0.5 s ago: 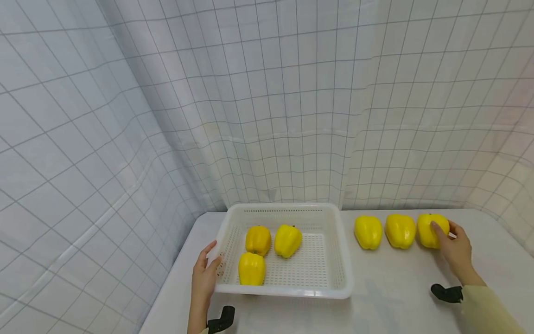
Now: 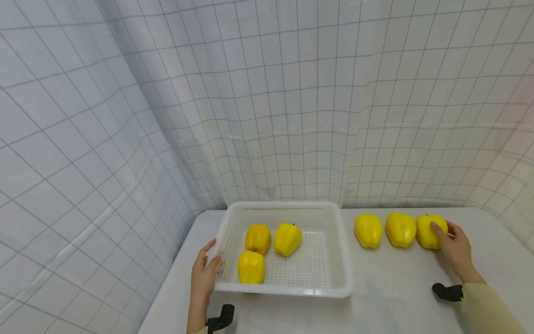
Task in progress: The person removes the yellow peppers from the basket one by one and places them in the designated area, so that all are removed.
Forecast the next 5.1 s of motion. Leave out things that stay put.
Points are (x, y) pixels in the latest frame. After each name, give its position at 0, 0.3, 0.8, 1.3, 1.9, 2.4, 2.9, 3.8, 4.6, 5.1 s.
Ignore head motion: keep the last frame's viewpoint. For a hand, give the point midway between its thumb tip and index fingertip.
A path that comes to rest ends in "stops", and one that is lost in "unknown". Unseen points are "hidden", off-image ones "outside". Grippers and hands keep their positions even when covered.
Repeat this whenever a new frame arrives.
right hand: (434, 224) (435, 224) (435, 223) (437, 222) (392, 213) (347, 214) (308, 224) (282, 228) (281, 234) (279, 234)

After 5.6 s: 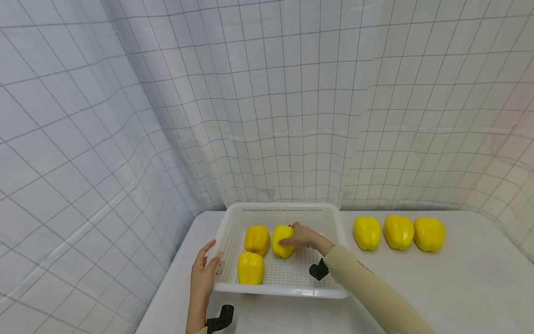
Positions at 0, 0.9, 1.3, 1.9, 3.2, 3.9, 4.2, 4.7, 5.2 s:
yellow bell pepper: (284, 241) (283, 241) (281, 238) (283, 229) (296, 221) (335, 226) (350, 232) (369, 244) (372, 254)
right hand: (278, 236) (276, 236) (275, 230) (276, 222) (292, 212) (332, 216) (348, 222) (369, 232) (371, 242)

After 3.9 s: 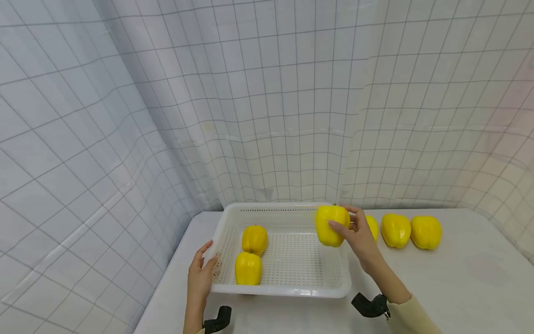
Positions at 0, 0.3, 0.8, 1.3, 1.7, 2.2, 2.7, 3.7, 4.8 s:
yellow bell pepper: (332, 225) (347, 232) (367, 243) (369, 253) (371, 258) (371, 264) stops
right hand: (329, 215) (345, 222) (366, 231) (368, 241) (369, 247) (370, 252) (370, 255) (373, 255) (369, 242)

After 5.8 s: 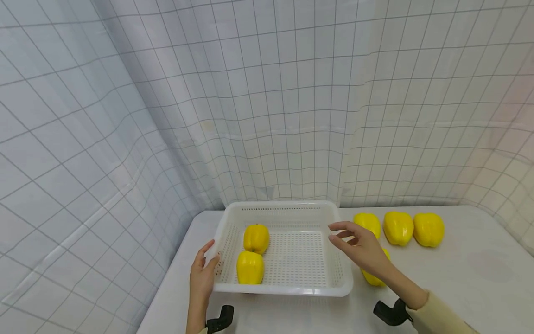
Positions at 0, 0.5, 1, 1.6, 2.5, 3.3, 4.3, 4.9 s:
right hand: (321, 233) (298, 237) (272, 240) (253, 249) (248, 263) stops

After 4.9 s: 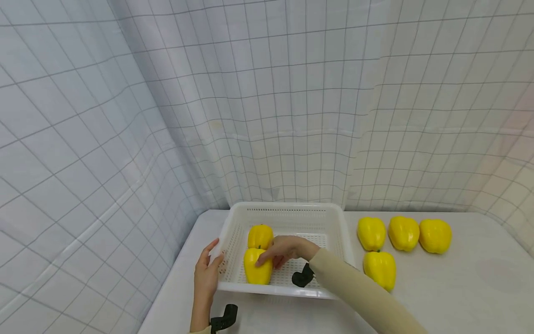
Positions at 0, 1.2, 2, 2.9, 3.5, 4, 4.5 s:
yellow bell pepper: (258, 265) (270, 255) (288, 240) (307, 240) (318, 243) (327, 244) (359, 243)
right hand: (251, 261) (265, 246) (283, 231) (303, 232) (315, 233) (323, 235) (355, 233)

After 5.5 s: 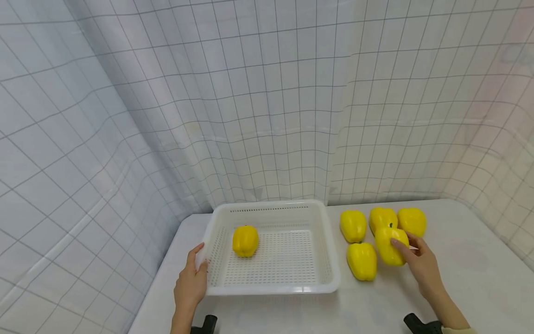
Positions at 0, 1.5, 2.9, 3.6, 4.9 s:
right hand: (391, 236) (392, 245) (396, 248) (407, 244) (333, 233)

